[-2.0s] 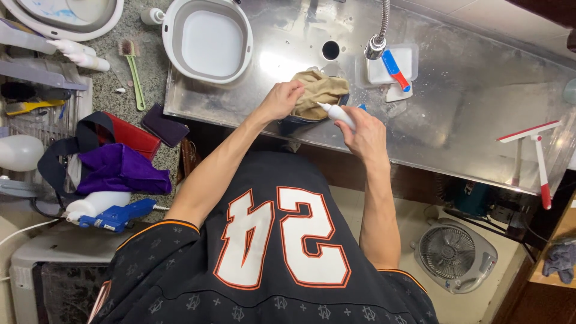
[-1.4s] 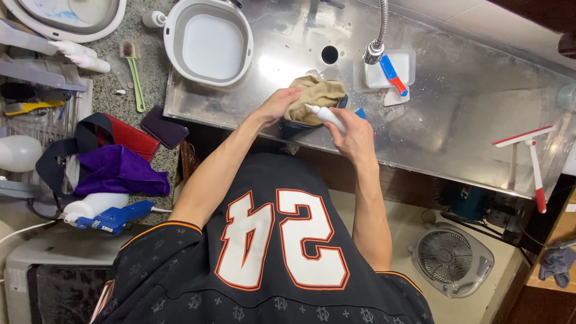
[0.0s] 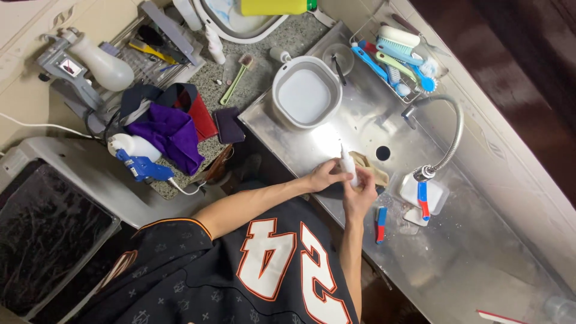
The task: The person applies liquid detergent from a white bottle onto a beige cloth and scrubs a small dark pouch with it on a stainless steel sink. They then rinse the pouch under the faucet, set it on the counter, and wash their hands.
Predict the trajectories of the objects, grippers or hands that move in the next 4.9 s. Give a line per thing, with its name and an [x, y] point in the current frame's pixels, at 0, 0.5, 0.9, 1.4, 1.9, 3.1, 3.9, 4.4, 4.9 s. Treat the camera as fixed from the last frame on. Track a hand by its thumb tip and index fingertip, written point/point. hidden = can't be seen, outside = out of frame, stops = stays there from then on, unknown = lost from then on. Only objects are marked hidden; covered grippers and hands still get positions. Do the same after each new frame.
white squeeze bottle: [348, 166] [306, 130] [192, 62] [199, 55] [199, 57] [201, 60] [204, 78] stops
dark pouch with beige lining: [362, 176] [358, 183] [355, 187] [355, 191] [358, 189] [359, 187] [349, 177] [332, 160] [330, 166]
left hand: [350, 174]/[353, 167] [310, 137]/[308, 126] [201, 67]/[185, 56] [216, 73]/[201, 66] [203, 59]/[198, 58] [196, 56]/[191, 46] [329, 169]/[323, 159] [312, 162]/[308, 155] [307, 160]/[300, 149]
right hand: [345, 175]/[358, 169] [338, 194]/[352, 187] [336, 197]/[349, 191] [335, 201]/[348, 195] [339, 198]/[352, 192] [339, 196]/[351, 191] [327, 182]/[335, 177] [312, 171]/[315, 167] [329, 179]/[340, 164]

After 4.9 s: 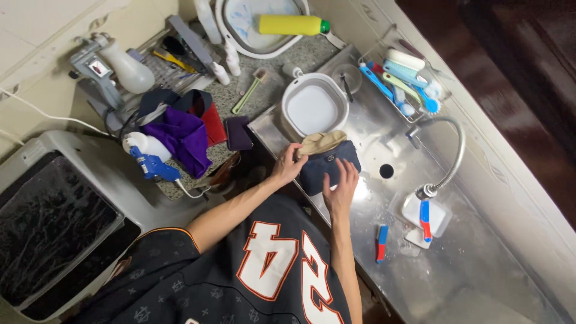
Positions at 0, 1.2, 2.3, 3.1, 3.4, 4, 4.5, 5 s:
dark pouch with beige lining: [328, 162] [330, 164] [316, 145] [320, 146] [318, 152] [326, 160] [313, 154] [301, 154]
left hand: [306, 156]/[300, 145] [311, 164]/[307, 146] [297, 151]/[285, 129] [297, 148]/[287, 133] [297, 146]/[295, 140] [309, 153]/[315, 151] [296, 135]/[300, 133] [288, 115]/[285, 116]
right hand: [326, 174]/[338, 159] [370, 202]/[385, 193] [351, 205]/[367, 196] [350, 205]/[365, 195] [348, 200]/[364, 190] [365, 168]/[360, 162] [336, 165]/[338, 163] [316, 172]/[329, 165]

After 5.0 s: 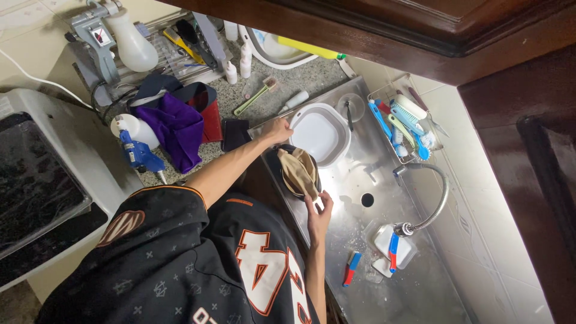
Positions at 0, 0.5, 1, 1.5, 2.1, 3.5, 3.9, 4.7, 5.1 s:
dark pouch with beige lining: [295, 173] [299, 169] [298, 173] [295, 172] [296, 172] [291, 169] [289, 162] [301, 163] [328, 200]
white squeeze bottle: [295, 100] [295, 100] [295, 100] [300, 92] [289, 93] [230, 68] stops
left hand: [292, 130]/[288, 130] [293, 130]/[287, 130] [287, 120]/[282, 122] [297, 101]/[286, 103] [285, 98]/[277, 96] [235, 108]/[222, 92] [226, 119]/[221, 107] [292, 144]/[287, 140] [317, 183]/[315, 180]
right hand: [308, 196]/[321, 192] [318, 199]/[325, 193] [305, 196]/[323, 184] [307, 198]/[320, 186] [308, 196]/[321, 185] [305, 196]/[316, 184] [300, 188]/[313, 174] [305, 191]/[319, 179] [333, 224]/[343, 218]

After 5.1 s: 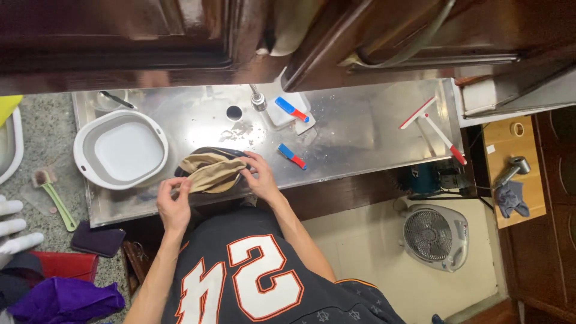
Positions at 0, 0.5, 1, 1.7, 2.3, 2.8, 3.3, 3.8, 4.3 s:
dark pouch with beige lining: [212, 171] [237, 180] [228, 177] [234, 188] [238, 195] stops
clear plastic cup: hidden hidden hidden hidden hidden [369, 98] [315, 123] [258, 150] [242, 144]
left hand: [187, 180]/[184, 181] [217, 190]/[212, 188] [212, 197]/[204, 193] unknown
right hand: [241, 170]/[239, 158] [261, 186]/[266, 166] [268, 188]/[282, 159] [373, 91]/[380, 83] [386, 62]/[391, 51] [362, 102]/[365, 92] [277, 169]/[278, 160] [250, 171]/[255, 162] [239, 162]/[245, 154]

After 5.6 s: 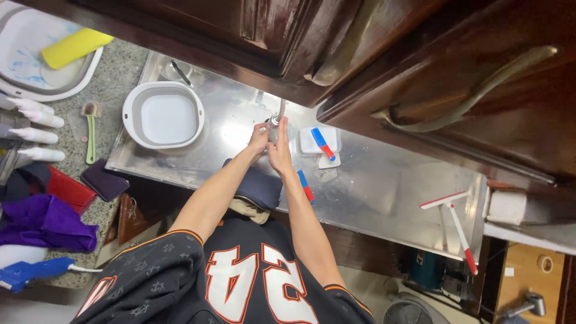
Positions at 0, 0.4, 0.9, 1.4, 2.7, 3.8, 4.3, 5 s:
clear plastic cup: [273, 135] [264, 119] [273, 115] [281, 125] [279, 128] [284, 126] [286, 124] [273, 116]
left hand: [271, 127]/[268, 123] [260, 120]/[254, 110] [273, 114]/[276, 104] [269, 125]/[268, 116] [273, 132]/[269, 123] [282, 139]/[277, 126] [279, 130]/[279, 121] [277, 126]/[270, 113]
right hand: [271, 143]/[286, 116] [283, 155]/[301, 135] [279, 155]/[297, 138] [291, 131]/[297, 127] [290, 127]/[296, 118] [294, 125]/[300, 114] [301, 129]/[302, 119] [305, 147]/[312, 139]

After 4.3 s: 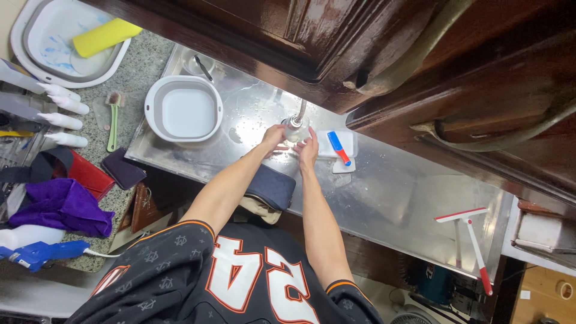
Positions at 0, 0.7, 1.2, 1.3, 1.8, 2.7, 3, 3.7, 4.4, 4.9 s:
clear plastic cup: [293, 131] [281, 122] [284, 127] [286, 127] [291, 139] [297, 142] [298, 144] [298, 142] [302, 137] [305, 138]
small black brush: [203, 67] [203, 67] [203, 67] [203, 67] [203, 67] [215, 75] [214, 78] [290, 145] [301, 148] hidden
left hand: [286, 137]/[287, 127] [285, 132]/[279, 119] [289, 139]/[284, 120] [289, 139]/[281, 123] [281, 142]/[277, 131] [224, 81]/[222, 88] [214, 80]/[215, 84] [273, 149]/[274, 151] [295, 149]/[292, 143] [274, 154]/[268, 149]
right hand: [309, 137]/[310, 127] [310, 156]/[318, 148] [315, 182]/[323, 178] [310, 171]/[316, 165] [301, 139]/[296, 134] [305, 141]/[311, 137] [305, 143]/[312, 139] [308, 140]/[307, 133] [302, 138]/[319, 135] [305, 141]/[325, 133]

